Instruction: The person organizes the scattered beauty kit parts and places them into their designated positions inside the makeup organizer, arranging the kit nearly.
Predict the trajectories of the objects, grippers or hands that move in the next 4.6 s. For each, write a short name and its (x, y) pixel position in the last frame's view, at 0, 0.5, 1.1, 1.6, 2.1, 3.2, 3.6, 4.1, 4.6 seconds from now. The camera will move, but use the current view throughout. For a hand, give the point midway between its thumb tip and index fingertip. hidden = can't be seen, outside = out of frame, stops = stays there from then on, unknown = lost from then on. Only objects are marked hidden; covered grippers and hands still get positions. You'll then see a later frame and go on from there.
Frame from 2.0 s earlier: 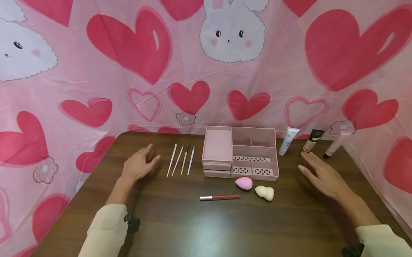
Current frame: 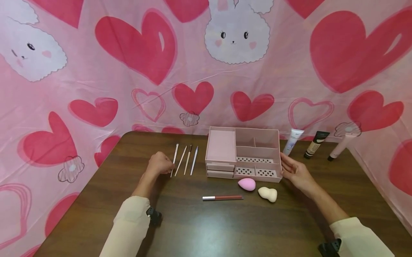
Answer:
pale pink makeup brush with fluffy tip: (174, 160) (173, 160) (172, 159) (174, 155) (177, 151) (194, 140) (200, 138) (212, 136) (221, 137)
left hand: (172, 169) (171, 168) (172, 168) (173, 164) (177, 159) (194, 149) (201, 147) (212, 146) (219, 147)

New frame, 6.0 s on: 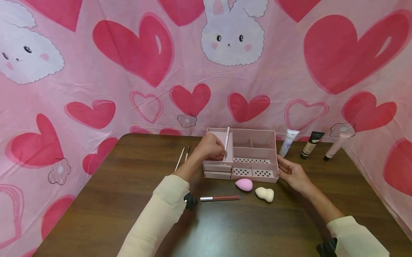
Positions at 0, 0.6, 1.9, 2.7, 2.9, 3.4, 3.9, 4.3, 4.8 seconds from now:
left hand: (226, 155) (227, 157) (215, 146) (189, 147) (184, 150) (178, 162) (175, 166) stops

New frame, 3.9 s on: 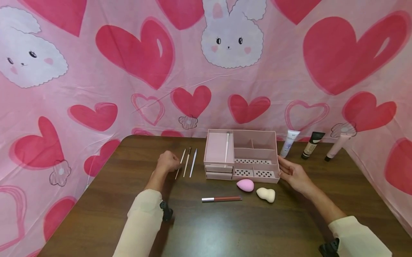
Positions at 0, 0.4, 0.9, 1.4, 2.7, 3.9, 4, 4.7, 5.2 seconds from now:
thin pale pink makeup brush: (180, 163) (180, 163) (180, 163) (180, 163) (188, 154) (200, 144) (202, 143) (210, 142) (214, 143)
left hand: (176, 167) (179, 167) (178, 167) (180, 166) (188, 156) (201, 147) (203, 147) (210, 144) (215, 145)

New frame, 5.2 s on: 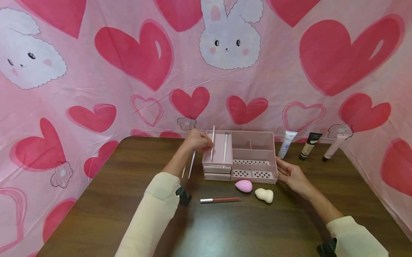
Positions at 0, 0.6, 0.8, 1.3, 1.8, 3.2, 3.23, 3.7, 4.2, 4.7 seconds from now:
thin pale pink makeup brush: (212, 143) (218, 145) (220, 146) (223, 147) stops
left hand: (214, 145) (219, 148) (221, 149) (223, 152) (224, 154) (212, 142) (211, 142) (202, 144) (190, 149) (185, 155)

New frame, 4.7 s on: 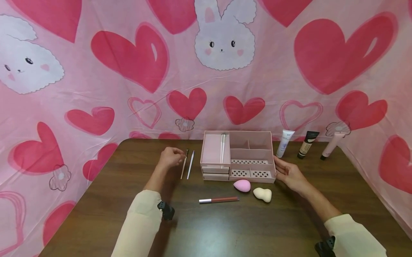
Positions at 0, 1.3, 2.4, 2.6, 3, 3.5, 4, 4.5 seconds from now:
cream makeup brush with dark tip: (184, 163) (184, 163) (186, 164) (185, 164) (185, 164) (187, 160) (189, 156) (193, 149)
left hand: (183, 156) (184, 168) (185, 168) (185, 168) (185, 167) (187, 164) (189, 160) (192, 153)

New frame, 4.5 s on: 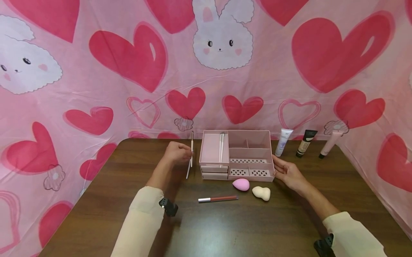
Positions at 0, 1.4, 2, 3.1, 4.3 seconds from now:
cream makeup brush with dark tip: (192, 148) (209, 141) (215, 145) (219, 148) (218, 148)
left hand: (191, 153) (210, 145) (215, 149) (219, 153) (204, 142)

